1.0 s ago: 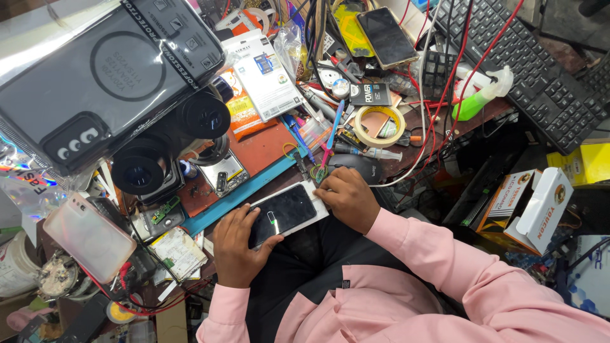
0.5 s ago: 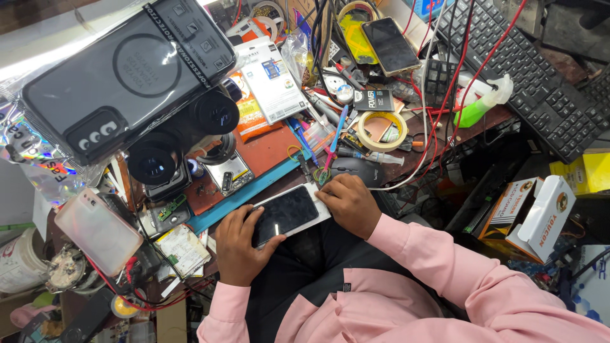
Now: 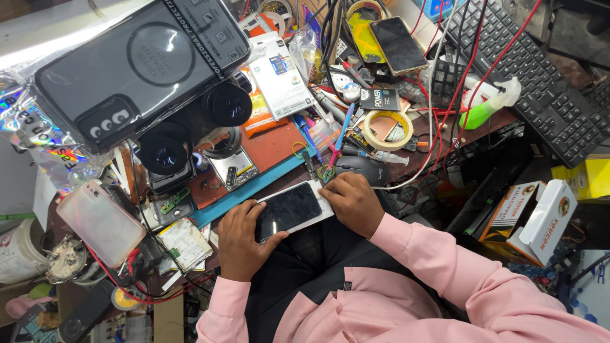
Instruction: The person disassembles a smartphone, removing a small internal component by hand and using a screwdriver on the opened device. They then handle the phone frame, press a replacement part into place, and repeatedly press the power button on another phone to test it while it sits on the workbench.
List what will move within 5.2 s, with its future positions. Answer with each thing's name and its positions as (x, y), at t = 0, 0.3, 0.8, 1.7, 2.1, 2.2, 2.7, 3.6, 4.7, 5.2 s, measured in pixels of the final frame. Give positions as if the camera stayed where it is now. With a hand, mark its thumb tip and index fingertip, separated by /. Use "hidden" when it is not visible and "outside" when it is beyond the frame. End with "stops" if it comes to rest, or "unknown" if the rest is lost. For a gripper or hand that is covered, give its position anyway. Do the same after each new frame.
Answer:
left hand: (287, 233)/(260, 205) (287, 234)/(262, 207) (288, 232)/(263, 206) (288, 229)/(265, 200) (288, 230)/(279, 207) stops

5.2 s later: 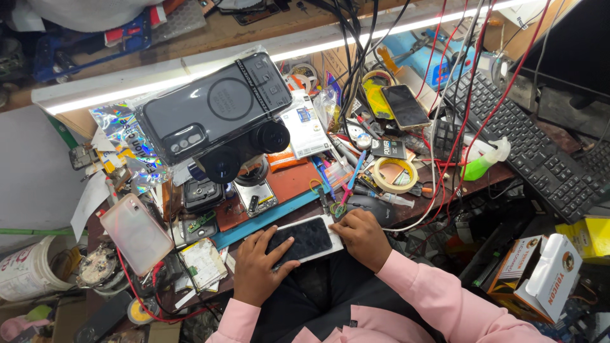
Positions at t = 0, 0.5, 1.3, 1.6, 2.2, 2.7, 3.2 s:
black-screen smartphone: (301, 240) (301, 239) (302, 242) (298, 247) (280, 251) (274, 256) (284, 238)
right hand: (338, 231)/(332, 228) (339, 233)/(330, 227) (340, 230)/(335, 228) (346, 231)/(343, 230) (329, 250)/(325, 240) (324, 256)/(319, 242) (345, 278)/(340, 262)

